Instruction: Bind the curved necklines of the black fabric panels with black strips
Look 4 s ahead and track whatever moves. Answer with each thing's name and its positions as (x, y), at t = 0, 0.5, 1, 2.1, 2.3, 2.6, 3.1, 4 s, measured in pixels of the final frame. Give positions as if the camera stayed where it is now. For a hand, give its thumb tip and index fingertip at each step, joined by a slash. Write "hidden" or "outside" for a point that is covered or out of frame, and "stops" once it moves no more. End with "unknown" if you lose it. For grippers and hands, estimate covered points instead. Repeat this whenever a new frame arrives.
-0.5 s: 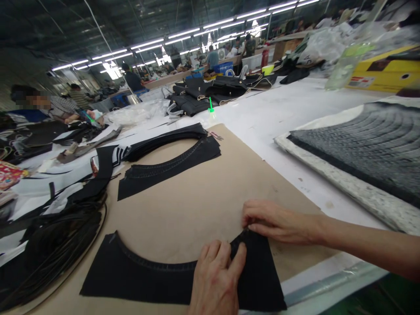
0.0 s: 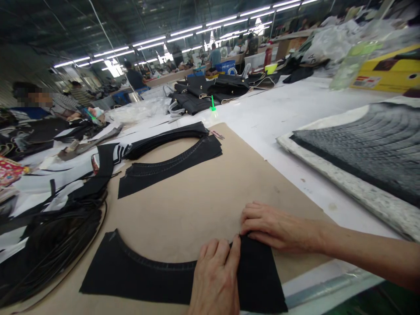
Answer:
black curved fabric panel: (171, 283) (171, 282) (171, 282) (172, 284) (173, 285) (174, 260) (175, 283) (186, 239)
left hand: (226, 268)/(240, 237) (227, 264)/(243, 238) (227, 263)/(241, 236) (230, 266)/(247, 241) (229, 269)/(248, 244) (220, 269)/(233, 251) (233, 304)/(238, 281) (198, 263)/(212, 244)
right hand: (250, 236)/(244, 242) (257, 232)/(249, 241) (261, 233)/(246, 238) (248, 227)/(250, 233) (250, 234)/(245, 235) (250, 246)/(251, 252) (253, 266)/(251, 273) (270, 273)/(268, 279)

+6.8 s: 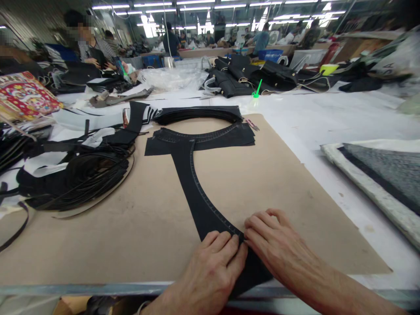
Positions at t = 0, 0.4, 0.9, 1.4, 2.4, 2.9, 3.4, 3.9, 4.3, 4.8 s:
right hand: (256, 236)/(249, 244) (254, 237)/(247, 243) (251, 236)/(250, 244) (253, 234)/(247, 243) (253, 237)/(244, 242) (254, 233)/(248, 244) (257, 227)/(260, 239) (252, 240)/(248, 243) (251, 235)/(249, 242) (260, 247)/(251, 235)

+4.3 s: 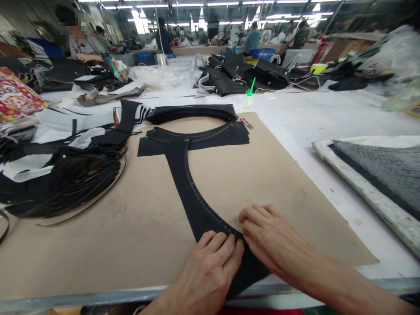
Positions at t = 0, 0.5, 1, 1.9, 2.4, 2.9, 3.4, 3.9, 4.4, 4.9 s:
left hand: (234, 263)/(246, 243) (231, 260)/(245, 245) (231, 258)/(246, 241) (229, 250)/(248, 241) (234, 236)/(255, 241) (233, 237)/(256, 243) (235, 242)/(254, 245) (240, 245)/(256, 245) (247, 251)/(265, 252) (256, 260)/(269, 251)
right hand: (246, 234)/(245, 241) (255, 245)/(247, 233) (253, 244)/(248, 243) (260, 245)/(247, 245) (261, 247)/(250, 249) (262, 246)/(253, 252) (271, 255)/(255, 253) (278, 261)/(258, 246) (271, 258)/(263, 257) (286, 264)/(264, 253)

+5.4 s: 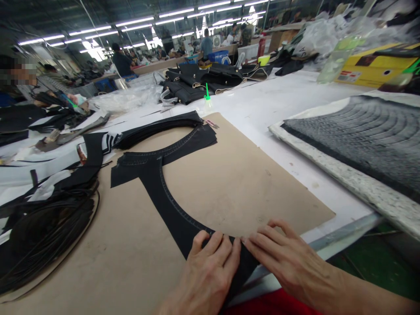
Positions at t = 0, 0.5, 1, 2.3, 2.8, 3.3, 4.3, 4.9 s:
black curved fabric panel: (177, 224) (173, 224) (174, 224) (164, 234) (165, 235) (174, 248) (174, 244) (172, 244)
left hand: (234, 258)/(243, 241) (205, 242)/(218, 235) (209, 250)/(223, 238) (179, 249)/(193, 245) (203, 255)/(205, 229) (216, 258)/(213, 243) (215, 257)/(214, 256) (213, 254)/(212, 258)
right hand: (269, 252)/(245, 249) (269, 249)/(235, 239) (250, 251)/(227, 243) (224, 246)/(224, 234) (227, 253)/(238, 248) (228, 251)/(226, 261) (220, 251)/(222, 264) (222, 253)/(226, 254)

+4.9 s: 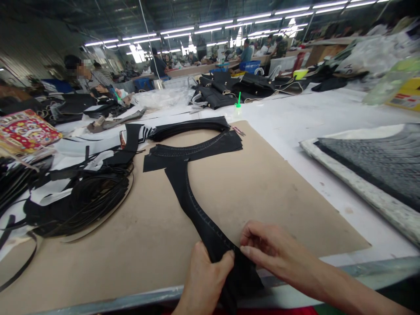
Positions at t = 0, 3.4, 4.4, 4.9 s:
black curved fabric panel: (202, 228) (224, 143) stops
left hand: (235, 248)/(233, 252) (264, 167)/(271, 160) outside outside
right hand: (245, 249)/(247, 252) outside outside unknown

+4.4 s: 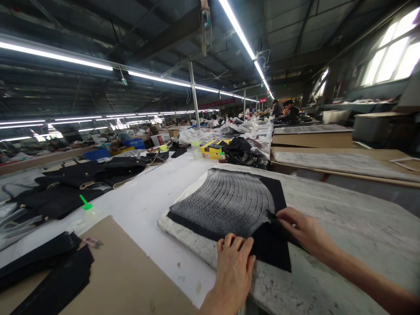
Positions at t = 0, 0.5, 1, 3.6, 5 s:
black curved fabric panel: (279, 226) (281, 212) (283, 190) hidden hidden
left hand: (254, 257)/(257, 241) (257, 257)/(258, 249) (247, 254)/(236, 232) unknown

